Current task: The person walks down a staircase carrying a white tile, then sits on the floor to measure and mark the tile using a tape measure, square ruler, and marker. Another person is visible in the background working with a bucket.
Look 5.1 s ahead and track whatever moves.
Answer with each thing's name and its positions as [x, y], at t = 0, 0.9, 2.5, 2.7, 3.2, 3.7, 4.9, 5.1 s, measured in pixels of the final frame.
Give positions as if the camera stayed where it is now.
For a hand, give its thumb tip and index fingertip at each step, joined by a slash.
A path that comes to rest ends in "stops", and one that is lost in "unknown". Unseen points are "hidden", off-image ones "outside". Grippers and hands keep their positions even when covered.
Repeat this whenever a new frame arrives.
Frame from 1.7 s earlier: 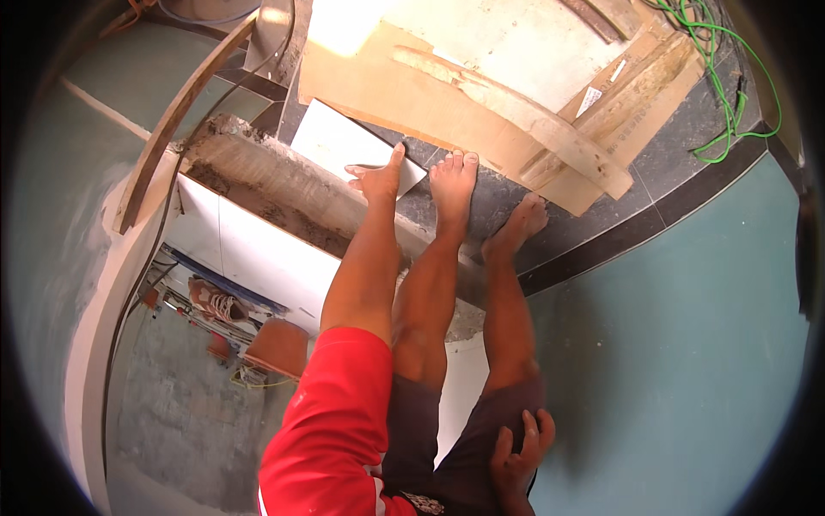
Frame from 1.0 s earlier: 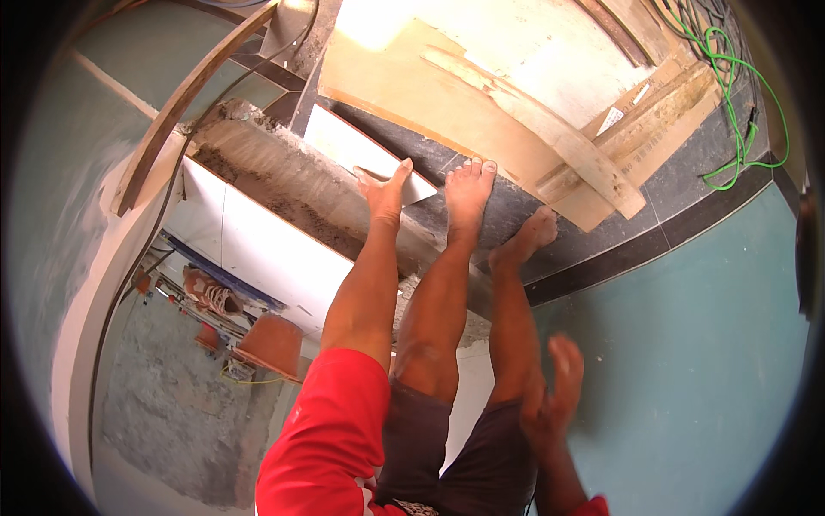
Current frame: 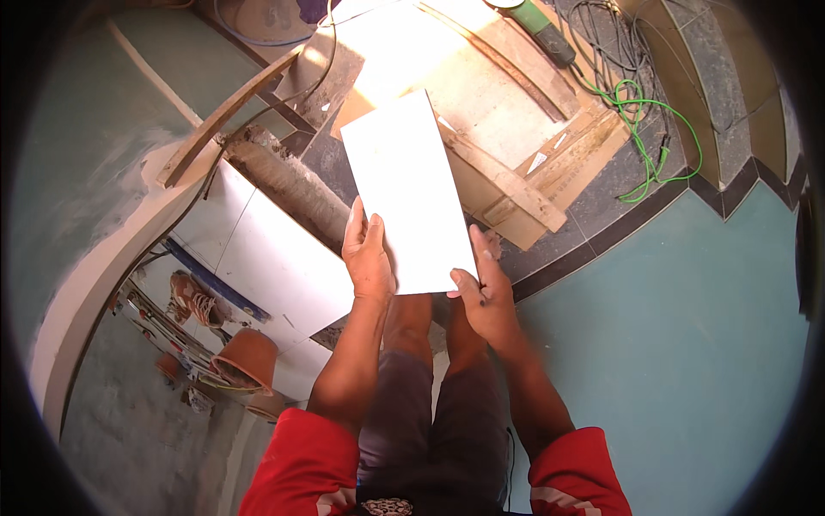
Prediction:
white rectangular tile with brown stains: [409, 193] [492, 411] hidden hidden hidden hidden hidden hidden
left hand: [377, 216]/[363, 198] [370, 378]/[357, 275] unknown
right hand: [456, 273]/[472, 232] [524, 509]/[579, 512] unknown

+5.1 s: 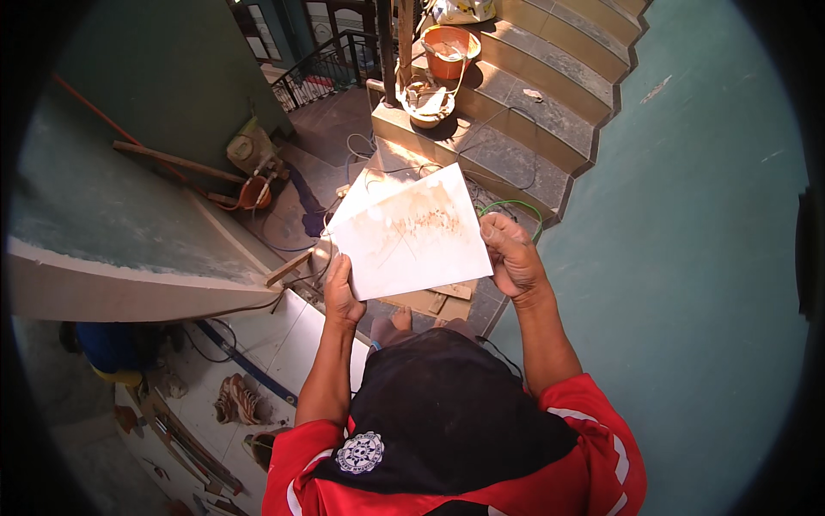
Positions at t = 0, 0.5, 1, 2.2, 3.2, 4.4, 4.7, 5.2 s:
white rectangular tile with brown stains: [412, 236] [411, 247] [388, 240] [355, 243] [357, 271] [338, 356] [355, 383] [361, 401]
left hand: [347, 254]/[357, 243] [340, 262]/[348, 251] [320, 257]/[324, 241] [299, 244]/[306, 230] [317, 307]/[320, 302] [354, 349]/[352, 344] [366, 379]/[362, 376] [381, 401]/[372, 395]
right hand: [484, 226]/[475, 226] [480, 233]/[468, 223] [449, 257]/[443, 234] [407, 288]/[402, 273] [387, 249]/[385, 241] [339, 336]/[335, 336] [346, 367]/[349, 367] [339, 386]/[361, 388]

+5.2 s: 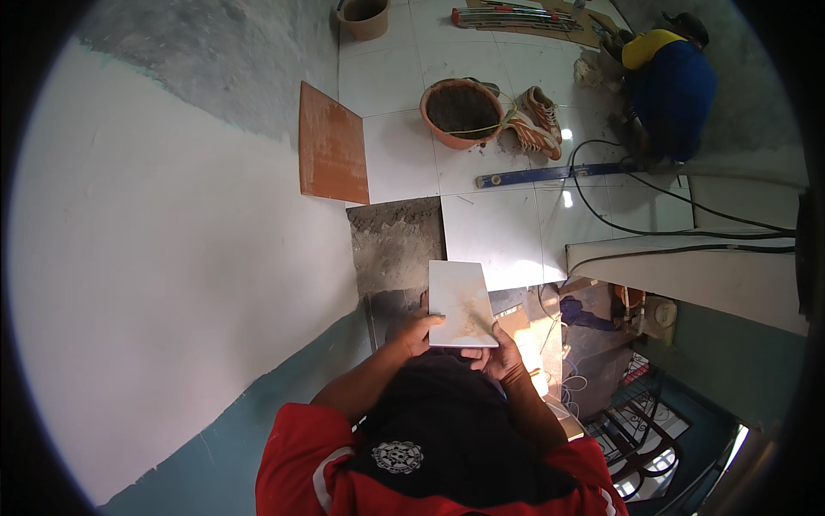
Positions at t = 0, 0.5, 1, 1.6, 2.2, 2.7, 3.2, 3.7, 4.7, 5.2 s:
white rectangular tile with brown stains: [460, 306] [484, 330] [499, 316] hidden hidden hidden hidden hidden hidden hidden
left hand: [442, 319]/[451, 310] [429, 343]/[419, 337] [421, 361]/[411, 343] [417, 366]/[411, 347] [425, 364]/[416, 346] [430, 360]/[418, 343] [408, 308]/[397, 300] [351, 329]/[351, 334] [318, 162]/[316, 170] outside/[332, 2]
right hand: [496, 324]/[470, 322] [482, 342]/[475, 340] [481, 322]/[481, 326] [476, 291]/[478, 293] [467, 299]/[475, 295] [468, 343]/[480, 343] [514, 371]/[512, 373] [516, 274]/[519, 277] [510, 188]/[513, 199] [500, 28]/[499, 39]

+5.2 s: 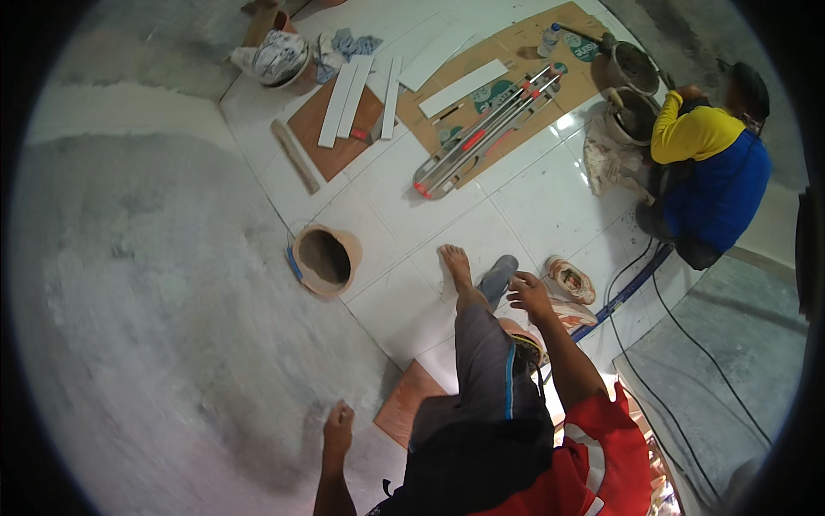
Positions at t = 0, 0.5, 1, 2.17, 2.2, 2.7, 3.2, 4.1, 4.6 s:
black and white marker pen: hidden [445, 102] [445, 102] [452, 112] [453, 112] [446, 116] [429, 115] [403, 129] [399, 122]
left hand: [350, 410]/[343, 401] [346, 341]/[340, 331] [327, 252]/[324, 255] [331, 88]/[327, 95] [331, 90]/[328, 96] [335, 97]/[326, 97] [347, 109]/[334, 90] [354, 98]/[344, 88] [360, 101]/[347, 88]
right hand: [513, 279]/[513, 275] [495, 287]/[512, 305] [471, 301]/[484, 312] [449, 117]/[456, 114] [451, 116]/[457, 114] [447, 121]/[452, 116] [429, 122]/[431, 118] [393, 136]/[404, 140] [391, 127]/[395, 131]

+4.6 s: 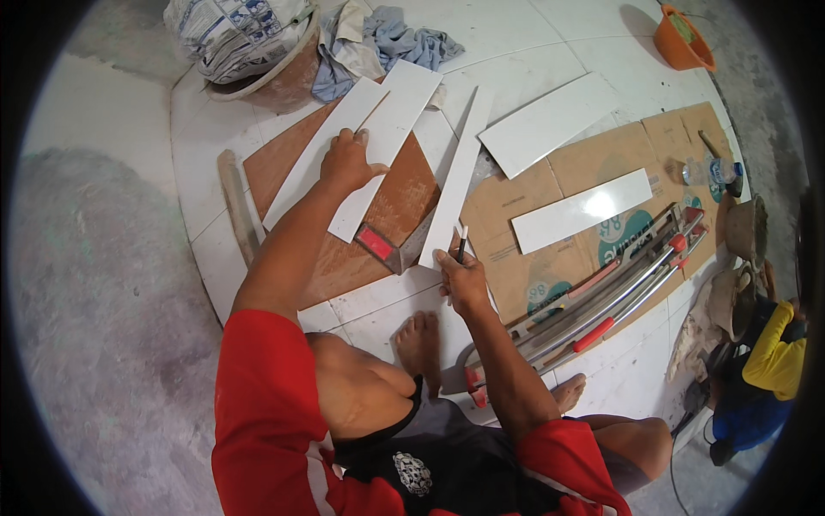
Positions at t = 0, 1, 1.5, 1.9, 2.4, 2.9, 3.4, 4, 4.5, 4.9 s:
black and white marker pen: [460, 254] [471, 251] [603, 283] [636, 302] [655, 327] [651, 327] [619, 316] [579, 295] [569, 295] [558, 285]
narrow white tile strip: [458, 178] [425, 160] [523, 146] [554, 160] [579, 183] [609, 242] [587, 248] [573, 239] [570, 235] [557, 227]
wide glossy white tile strip: [584, 210] [584, 210] [584, 210] [584, 210] [584, 210] [598, 200] [599, 192] [540, 109] [518, 122] [518, 122]
left hand: [383, 170]/[363, 133] [437, 178]/[420, 152] [540, 120]/[540, 125] [589, 138]/[583, 151] [621, 176]/[616, 184] [554, 240]/[557, 190] [549, 228]/[563, 186] [498, 153]/[499, 111] [479, 143]/[476, 112] [420, 226]/[416, 194]
right hand: [438, 253]/[442, 261] [436, 239]/[430, 253] [569, 243]/[549, 215] [629, 274]/[607, 238] [640, 287]/[612, 274] [595, 285]/[586, 280] [566, 283]/[557, 280] [540, 267]/[533, 271] [534, 266]/[530, 270] [524, 262]/[519, 272]

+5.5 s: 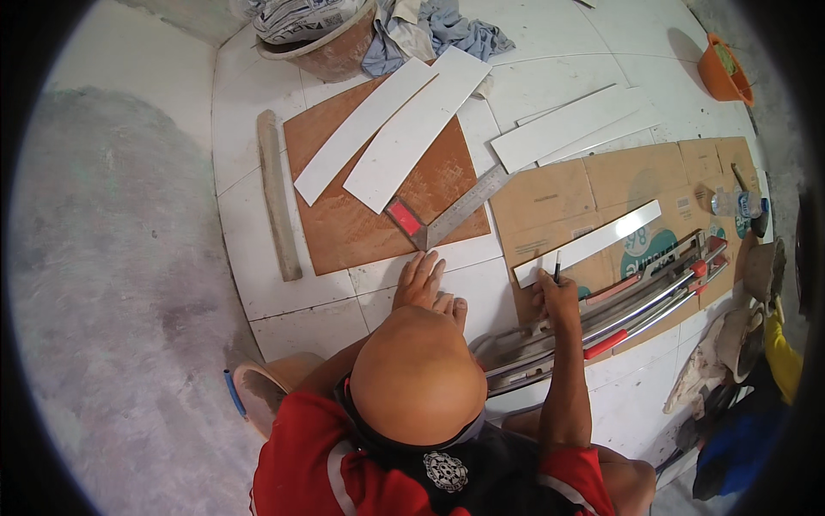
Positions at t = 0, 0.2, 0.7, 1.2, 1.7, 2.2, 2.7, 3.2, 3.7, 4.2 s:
black and white marker pen: [557, 273] [557, 272] [560, 271] [655, 344] [580, 410] [556, 419] [559, 419] [567, 413] [561, 414] [669, 370]
left hand: [447, 294]/[441, 262] [414, 247]/[400, 218] [434, 265]/[430, 229] [413, 259]/[422, 224] [413, 259]/[425, 222] [418, 260]/[425, 221] [419, 261]/[425, 222] [422, 263]/[426, 226] [425, 266]/[425, 225] [453, 228]/[461, 192]
right hand: [541, 269]/[539, 288] [541, 265]/[537, 286] [548, 253]/[535, 278] [641, 344]/[639, 360] [574, 400]/[557, 404] [553, 412]/[538, 420] [555, 405]/[540, 416] [566, 400]/[552, 413] [567, 395]/[553, 411] [680, 346]/[656, 367]

